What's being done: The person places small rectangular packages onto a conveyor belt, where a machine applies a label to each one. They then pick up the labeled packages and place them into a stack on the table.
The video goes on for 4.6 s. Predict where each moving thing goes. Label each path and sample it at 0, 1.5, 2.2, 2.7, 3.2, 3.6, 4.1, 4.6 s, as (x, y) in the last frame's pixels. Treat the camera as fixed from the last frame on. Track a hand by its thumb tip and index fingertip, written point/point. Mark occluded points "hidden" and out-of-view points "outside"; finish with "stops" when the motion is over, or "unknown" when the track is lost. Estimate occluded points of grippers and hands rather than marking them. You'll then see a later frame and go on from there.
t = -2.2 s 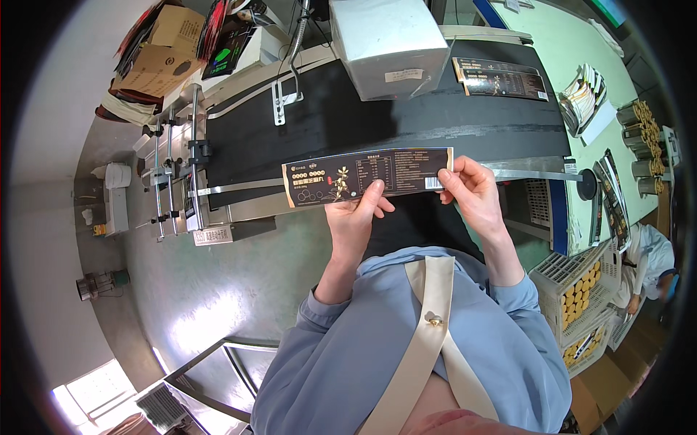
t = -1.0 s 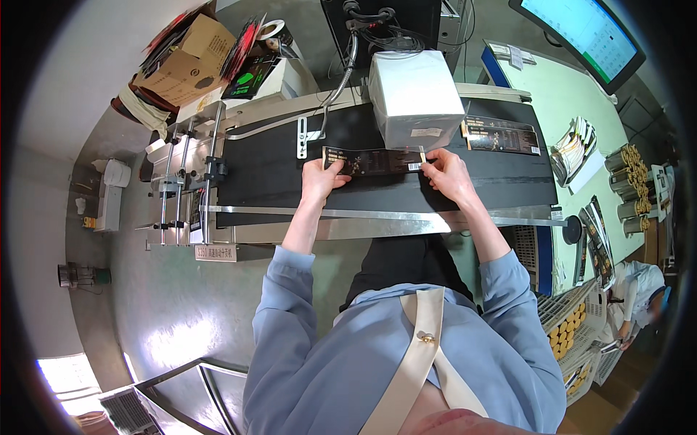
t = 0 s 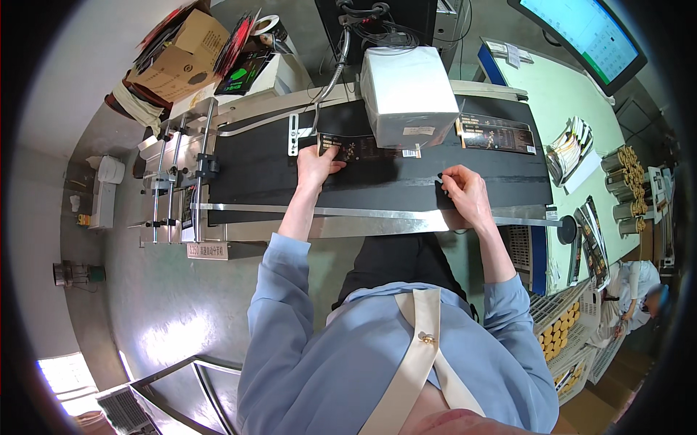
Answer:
right hand: (447, 177)/(445, 176) (447, 179)/(446, 178) (465, 172)/(463, 172) (475, 166)/(473, 166) (478, 162)/(476, 163) (496, 148)/(499, 143) (557, 96)/(561, 85) (558, 80)/(560, 68)

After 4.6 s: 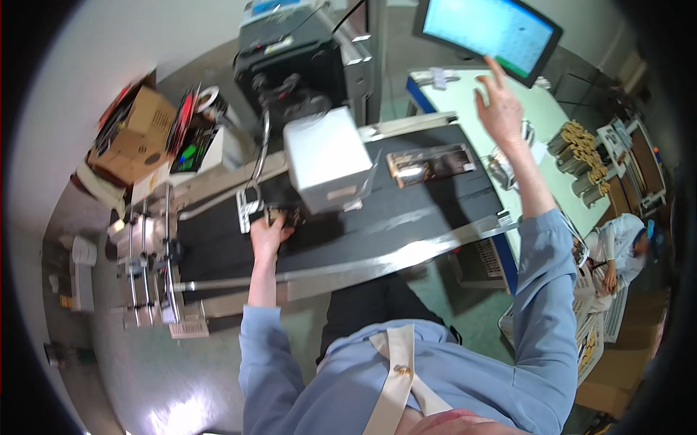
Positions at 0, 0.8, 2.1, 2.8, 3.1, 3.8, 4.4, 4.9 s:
black and gold printed label: (307, 212) (318, 208) (300, 271) (269, 267) stops
black and gold printed label: (431, 164) (431, 164) (431, 164) (436, 166) (373, 206) (307, 214) (312, 212) (314, 212)
left hand: (282, 214)/(284, 214) (286, 214)/(289, 214) (261, 281)/(267, 277) (223, 271)/(208, 266) (322, 226)/(330, 230) (270, 228)/(272, 231) (276, 224)/(277, 227) (278, 224)/(278, 228)
right hand: (480, 92)/(480, 81) (464, 139)/(467, 127) (460, 163)/(484, 159) (482, 150)/(483, 155) (424, 178)/(425, 183) (379, 197)/(381, 194) (403, 200)/(402, 200) (403, 202)/(403, 203)

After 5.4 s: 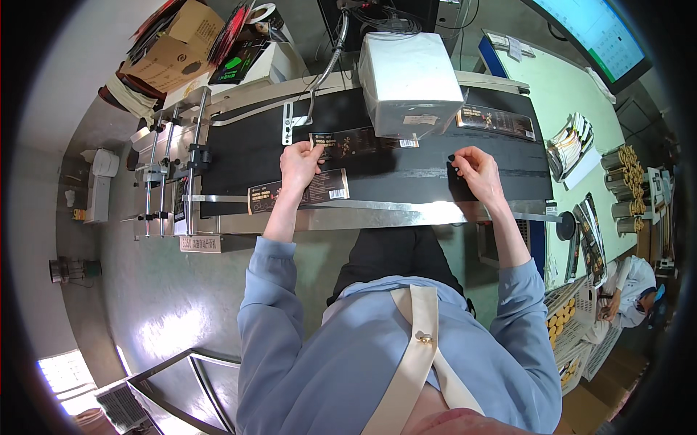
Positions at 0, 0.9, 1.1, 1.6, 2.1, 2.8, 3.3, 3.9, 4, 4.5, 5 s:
black and gold printed label: (363, 141) (364, 141) (364, 139) (365, 139) (365, 141) (360, 143) (365, 139) (347, 158) (326, 173) (304, 184) (301, 187)
left hand: (322, 146)/(321, 151) (323, 143)/(320, 148) (322, 142)/(319, 148) (323, 142)/(319, 147) (322, 143)/(319, 147) (319, 143)/(317, 150) (323, 141)/(320, 147) (303, 163)/(305, 168) (279, 180)/(281, 186) (306, 178)/(298, 172) (429, 186)/(426, 185)

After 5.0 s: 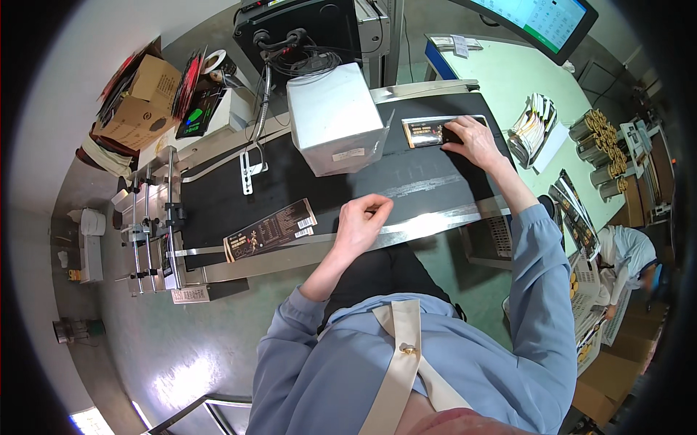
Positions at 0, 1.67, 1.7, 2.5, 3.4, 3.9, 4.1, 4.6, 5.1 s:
black and gold printed label: (444, 130) (447, 190) (446, 190) (452, 184) (328, 181) (319, 178) stops
stack of black and gold labels: (444, 132) (444, 192) (443, 191) (443, 188) stops
left hand: (389, 206)/(388, 205) (408, 209)/(387, 186) (410, 209)/(388, 185) (402, 193)/(385, 178) (292, 189)/(296, 197) (283, 186)/(285, 194) stops
right hand: (448, 144)/(450, 128) (432, 201)/(441, 174) (432, 202)/(441, 174) (433, 183)/(442, 172) (428, 154)/(429, 144) (445, 160)/(446, 152) (445, 163)/(446, 155) (446, 165)/(446, 158) (449, 167)/(449, 160)

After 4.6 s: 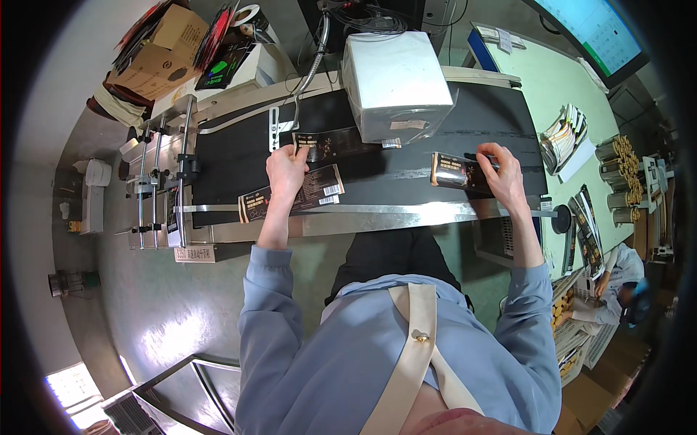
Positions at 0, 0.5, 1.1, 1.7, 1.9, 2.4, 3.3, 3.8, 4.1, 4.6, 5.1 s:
black and gold printed label: (346, 141) (351, 142) (355, 140) (355, 140) (355, 139) (355, 138) (356, 139) (351, 143) (351, 142) (355, 140) (344, 157)
left hand: (306, 147)/(303, 156) (309, 145)/(307, 156) (314, 142)/(312, 151) (314, 141)/(312, 151) (315, 141)/(312, 150) (315, 140)/(311, 152) (315, 141)/(312, 151) (312, 143)/(308, 155) (312, 142)/(308, 156) (314, 141)/(311, 150) (303, 165)/(304, 174)

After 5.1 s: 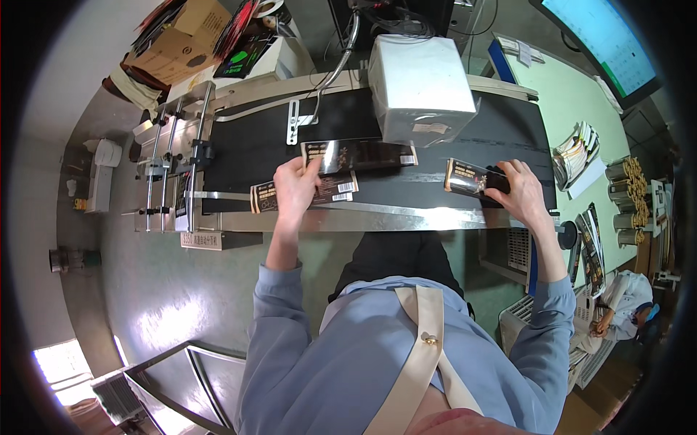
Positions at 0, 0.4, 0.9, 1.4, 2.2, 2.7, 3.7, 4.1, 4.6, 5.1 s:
black and gold printed label: (359, 156) (306, 186) stops
left hand: (318, 160)/(319, 169) (258, 196)/(245, 200) (429, 191)/(425, 186) (437, 190)/(434, 191) (447, 190)/(446, 177) (449, 193)/(448, 180) (449, 200)/(454, 185) stops
right hand: (494, 190)/(501, 166) (496, 195)/(504, 173) (486, 201)/(491, 182) (484, 205)/(490, 186) (513, 195)/(531, 189) (482, 188)/(489, 172) (478, 180)/(479, 167) (479, 184)/(486, 172) (476, 185)/(485, 166) (478, 175)/(486, 164)

